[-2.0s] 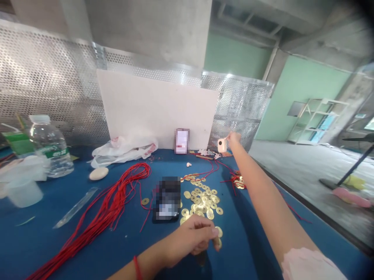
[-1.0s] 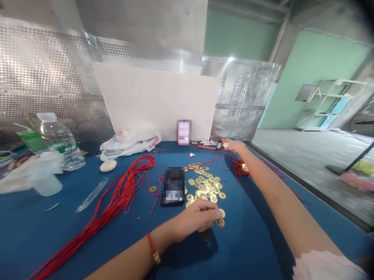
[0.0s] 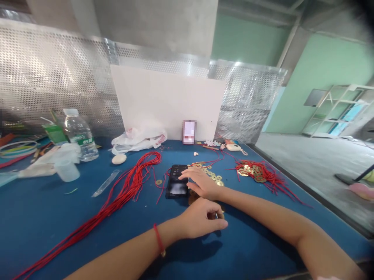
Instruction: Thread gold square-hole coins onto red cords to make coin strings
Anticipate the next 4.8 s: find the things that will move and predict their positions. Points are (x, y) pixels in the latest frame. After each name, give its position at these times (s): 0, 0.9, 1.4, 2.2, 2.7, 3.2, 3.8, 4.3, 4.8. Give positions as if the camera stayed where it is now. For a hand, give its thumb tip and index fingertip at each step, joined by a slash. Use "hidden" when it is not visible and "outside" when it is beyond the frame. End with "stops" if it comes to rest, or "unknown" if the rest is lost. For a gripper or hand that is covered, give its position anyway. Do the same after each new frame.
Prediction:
black smartphone: (178, 181) (179, 180) (180, 179) (179, 173) (175, 143) (178, 129) (176, 131) stops
left hand: (228, 226)/(222, 226) (228, 228)/(223, 227) (212, 194)/(208, 196) (193, 164)/(182, 153) (183, 133)/(173, 127) (184, 126)/(177, 118) (181, 134)/(171, 122) (180, 137)/(170, 126) unknown
right hand: (188, 184)/(181, 179) (188, 192)/(181, 193) (198, 169)/(194, 171) (200, 166)/(196, 165) (195, 174)/(191, 173) (192, 180)/(188, 178) stops

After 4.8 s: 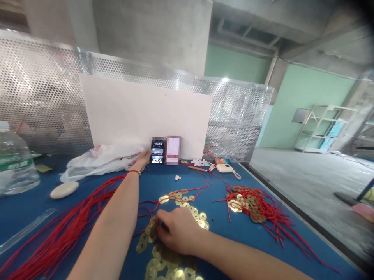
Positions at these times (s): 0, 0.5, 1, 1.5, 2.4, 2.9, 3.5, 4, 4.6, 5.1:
black smartphone: (157, 151) (157, 151) (143, 145) (164, 179) (166, 197) stops
right hand: (160, 230)/(159, 223) (161, 230)/(158, 223) (162, 221)/(159, 218) (171, 209)/(176, 180) (171, 195)/(169, 190) (161, 208)/(170, 191) (173, 193)/(170, 191) (175, 193)/(170, 191) (174, 192)/(170, 192) (175, 192)/(172, 186)

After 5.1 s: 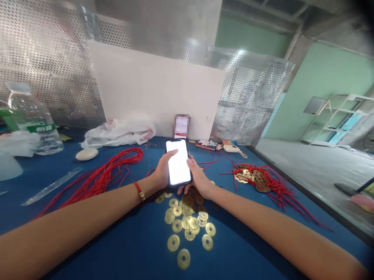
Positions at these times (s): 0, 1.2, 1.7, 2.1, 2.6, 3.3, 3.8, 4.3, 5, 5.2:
left hand: (178, 151)/(189, 155) (171, 144)/(189, 152) stops
right hand: (186, 159)/(182, 156) (177, 177)/(181, 157) (179, 169)/(180, 159) (182, 161)/(181, 157) (181, 164)/(182, 156) (177, 182)/(181, 157) (180, 171)/(180, 160) (184, 161)/(176, 163) (183, 165)/(180, 161) (183, 169)/(180, 161)

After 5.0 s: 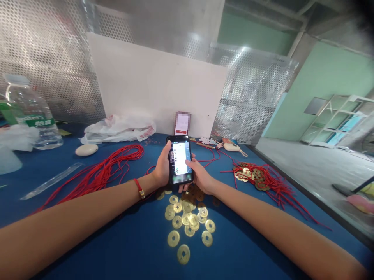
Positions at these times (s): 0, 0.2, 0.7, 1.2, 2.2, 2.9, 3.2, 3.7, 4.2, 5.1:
left hand: (171, 141)/(192, 149) (170, 141)/(192, 150) (170, 140)/(190, 149) (170, 141)/(192, 151) (179, 148)/(191, 152) (173, 143)/(191, 149) (172, 142)/(192, 148) (175, 144)/(192, 150) (178, 153)/(182, 153) (166, 136)/(184, 146)
right hand: (184, 162)/(180, 158) (184, 166)/(181, 158) (178, 180)/(181, 161) (176, 170)/(181, 161) (186, 157)/(178, 166) (187, 157)/(181, 162) (179, 164)/(182, 160) (181, 159)/(183, 153) (188, 152)/(184, 155) (189, 154)/(186, 158)

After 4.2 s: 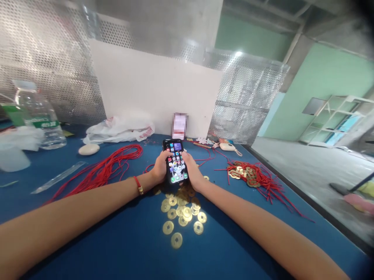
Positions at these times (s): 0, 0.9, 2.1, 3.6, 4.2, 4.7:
black smartphone: (176, 162) (173, 159) hidden (133, 206) (126, 206) (127, 204)
left hand: (173, 152)/(177, 152) (162, 137)/(179, 146) unknown
right hand: (182, 152)/(179, 154) (183, 153)/(181, 157) (160, 187)/(157, 177) unknown

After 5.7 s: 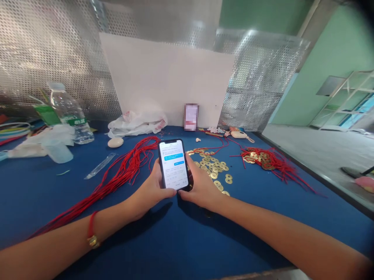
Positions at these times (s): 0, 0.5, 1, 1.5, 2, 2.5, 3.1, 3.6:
black smartphone: (174, 165) (175, 171) (181, 174) (183, 178) stops
left hand: (179, 192)/(173, 157) (178, 191)/(173, 156) (184, 192)/(180, 158) (186, 191)/(180, 162) (185, 193)/(186, 163) stops
right hand: (179, 192)/(181, 151) (181, 199)/(183, 156) (185, 206)/(192, 157) (192, 210)/(194, 160) (188, 210)/(196, 160) (187, 207)/(196, 160) stops

